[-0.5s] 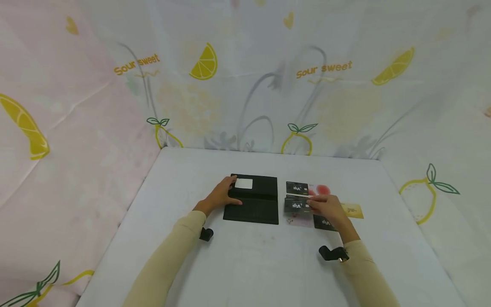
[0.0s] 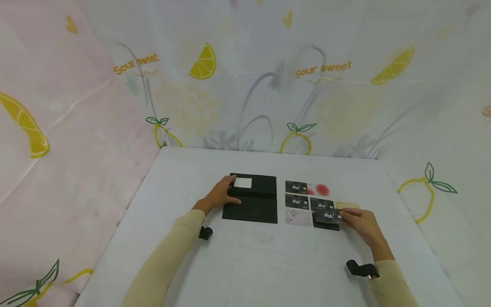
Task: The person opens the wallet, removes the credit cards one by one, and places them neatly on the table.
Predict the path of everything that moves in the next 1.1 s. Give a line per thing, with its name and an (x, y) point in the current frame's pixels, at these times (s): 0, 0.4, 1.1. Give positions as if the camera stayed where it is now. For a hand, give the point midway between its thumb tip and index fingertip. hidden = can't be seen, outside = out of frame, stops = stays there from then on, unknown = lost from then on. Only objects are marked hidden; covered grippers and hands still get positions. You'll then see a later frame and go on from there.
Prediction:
black VIP card: (329, 216) (351, 227) (352, 227)
right hand: (337, 212) (358, 223) (359, 224)

